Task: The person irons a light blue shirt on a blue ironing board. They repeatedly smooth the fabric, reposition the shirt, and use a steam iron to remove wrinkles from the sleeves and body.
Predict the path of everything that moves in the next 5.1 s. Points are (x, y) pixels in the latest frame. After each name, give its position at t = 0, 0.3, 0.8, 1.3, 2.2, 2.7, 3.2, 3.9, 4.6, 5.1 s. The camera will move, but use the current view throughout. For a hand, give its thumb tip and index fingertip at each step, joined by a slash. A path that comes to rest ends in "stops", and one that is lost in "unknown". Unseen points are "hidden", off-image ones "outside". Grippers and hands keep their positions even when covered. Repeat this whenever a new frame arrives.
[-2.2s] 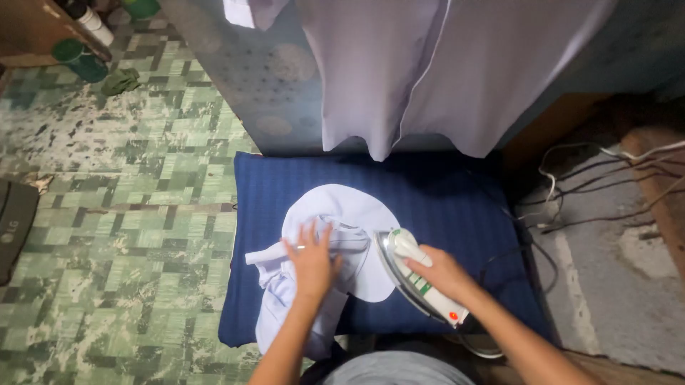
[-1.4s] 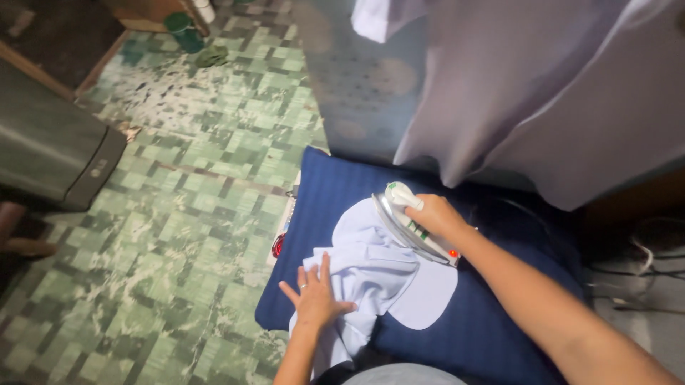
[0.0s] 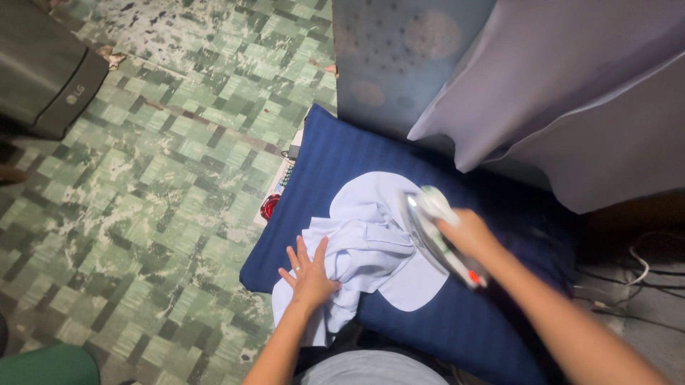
white electric iron: (442, 238) (469, 292) (406, 194) (453, 260) (417, 203) (467, 300) (497, 306) (485, 298) (438, 279) (414, 223)
light blue shirt: (359, 251) (361, 249) (362, 251) (362, 250) (376, 253) (376, 247) (343, 238) (339, 240) (334, 252) (330, 253)
left hand: (338, 290)/(325, 239) (341, 291)/(325, 239) (343, 287)/(326, 236) (346, 291)/(327, 241) (337, 299)/(343, 254) (318, 287)/(336, 248) (323, 258)/(339, 220) (392, 306)/(392, 306) (316, 221)/(315, 208) (318, 281)/(316, 229)
right hand: (439, 222)/(440, 220) (474, 287)/(473, 274) (404, 180)/(405, 176) (454, 246)/(453, 243) (413, 187)/(417, 184) (470, 288)/(470, 281) (502, 291)/(500, 285) (488, 287)/(487, 280) (442, 271)/(440, 257) (417, 221)/(412, 209)

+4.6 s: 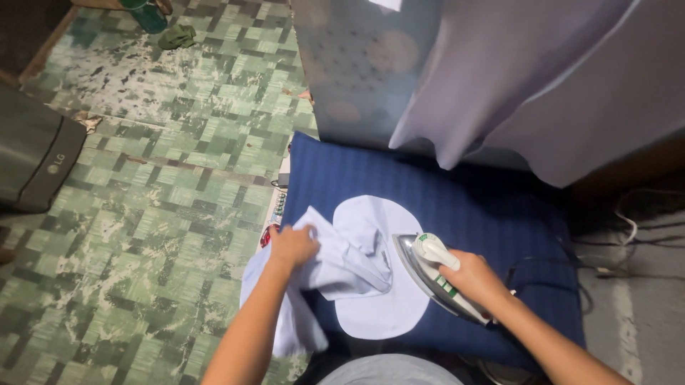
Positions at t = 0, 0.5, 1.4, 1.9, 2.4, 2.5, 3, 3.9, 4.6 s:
white electric iron: (441, 276) (408, 227) (329, 209) (357, 203) (348, 208) (367, 209) (421, 239) (366, 210) (426, 277)
left hand: (314, 242)/(312, 230) (326, 300)/(316, 249) (309, 287)/(314, 279) (311, 284)/(315, 278) (310, 283)/(316, 277) (311, 285)/(317, 278) (312, 290)/(317, 279) (312, 285)/(314, 275) (316, 289)/(316, 276)
right hand: (443, 268)/(438, 255) (411, 224)/(403, 214) (330, 210)/(322, 204) (360, 203)/(348, 195) (349, 206)/(334, 199) (369, 206)/(355, 197) (422, 239)/(415, 224) (366, 206)/(355, 197) (420, 265)/(416, 255)

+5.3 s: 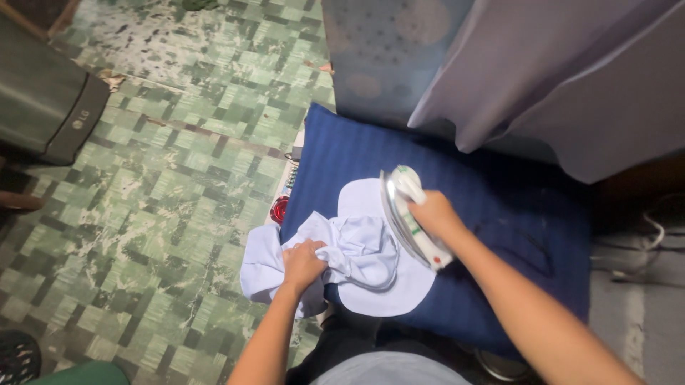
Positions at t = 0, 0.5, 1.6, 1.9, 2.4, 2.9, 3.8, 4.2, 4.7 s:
white electric iron: (413, 218) (429, 277) (445, 309) (427, 305) (352, 314) (434, 311) (444, 300) (417, 244) (443, 288)
left hand: (324, 261)/(326, 248) (324, 259)/(326, 248) (325, 247)/(326, 241) (325, 243)/(326, 239) (323, 246)/(328, 239) (324, 249)/(325, 241) (337, 271)/(345, 254) (329, 268)/(338, 254) (331, 265)/(339, 250)
right hand: (411, 204)/(412, 199) (432, 265)/(432, 259) (451, 305)/(449, 293) (443, 315)/(436, 299) (370, 323)/(367, 315) (439, 310)/(440, 296) (442, 284)/(444, 294) (415, 220)/(416, 227) (435, 265)/(439, 265)

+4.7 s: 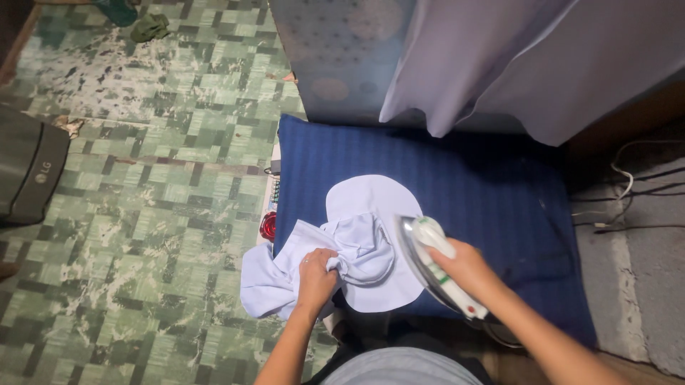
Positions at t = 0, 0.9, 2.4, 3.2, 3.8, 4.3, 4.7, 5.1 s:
white electric iron: (439, 267) (530, 172) (515, 195) stops
light blue shirt: (337, 249) (343, 254) (239, 299) (209, 324) (208, 321) (189, 316) (153, 355) (148, 376)
left hand: (330, 272)/(335, 256) (399, 293)/(403, 286) (262, 334)/(264, 331) (84, 354)/(125, 310) (132, 361)/(137, 329) (105, 361)/(123, 334) outside/(90, 356) outside
right hand: (429, 251)/(433, 250) (524, 210)/(543, 200) (246, 270)/(230, 267) (226, 346)/(207, 341) (286, 201)/(277, 178) (272, 270)/(261, 195) (245, 276)/(233, 258) (204, 288)/(190, 264)

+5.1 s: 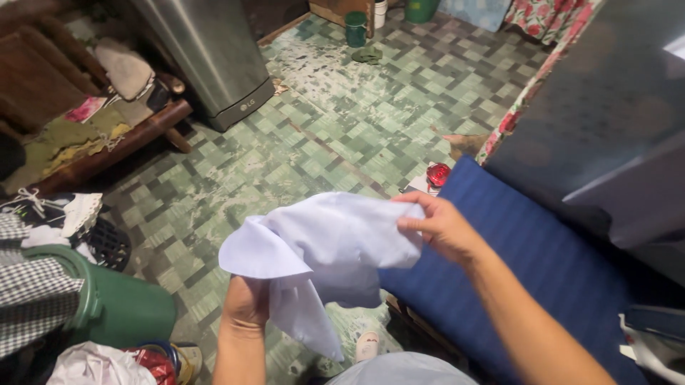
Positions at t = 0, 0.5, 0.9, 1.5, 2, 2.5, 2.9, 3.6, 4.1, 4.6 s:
light blue shirt: (321, 255) (305, 251) (318, 241) (318, 207) (342, 197) (471, 224) (484, 261) (480, 264) (480, 264) (484, 257)
left hand: (258, 246)/(275, 233) (238, 268)/(264, 247) (267, 222)/(292, 212) (281, 173)/(287, 155) (326, 147)/(328, 127) (537, 148)/(538, 135) (528, 252)/(526, 245) (494, 250)/(491, 244) (499, 234)/(495, 230) (510, 225)/(504, 219)
right hand: (401, 221)/(392, 200) (368, 188)/(363, 171) (396, 205)/(385, 183) (444, 212)/(453, 207) (476, 240)/(479, 230) (592, 341)/(578, 315) (597, 373)/(587, 379) (584, 367)/(592, 383) (584, 370)/outside (587, 368)/outside

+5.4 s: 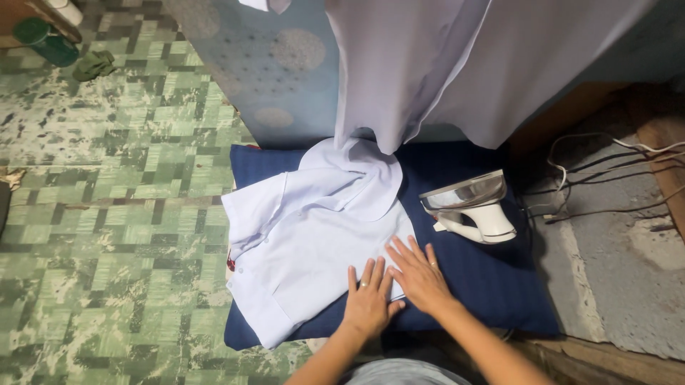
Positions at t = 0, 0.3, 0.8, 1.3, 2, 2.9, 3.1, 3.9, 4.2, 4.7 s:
white electric iron: (469, 207) (469, 207) (467, 206) (426, 259) (402, 266) (398, 287) (411, 260) (426, 275) (454, 291) (443, 246)
left hand: (402, 303)/(389, 268) (377, 305)/(373, 294) (351, 282)/(355, 281) (341, 283)/(349, 281) (269, 315)/(261, 314) unknown
right hand: (393, 270)/(390, 245) (411, 256)/(412, 234) (456, 230)/(463, 220) (427, 236)/(430, 245) (409, 242)/(408, 245) (404, 261)/(402, 270) (417, 237)/(417, 247) (426, 254)/(431, 257) (451, 273)/(457, 269) (456, 263)/(441, 246)

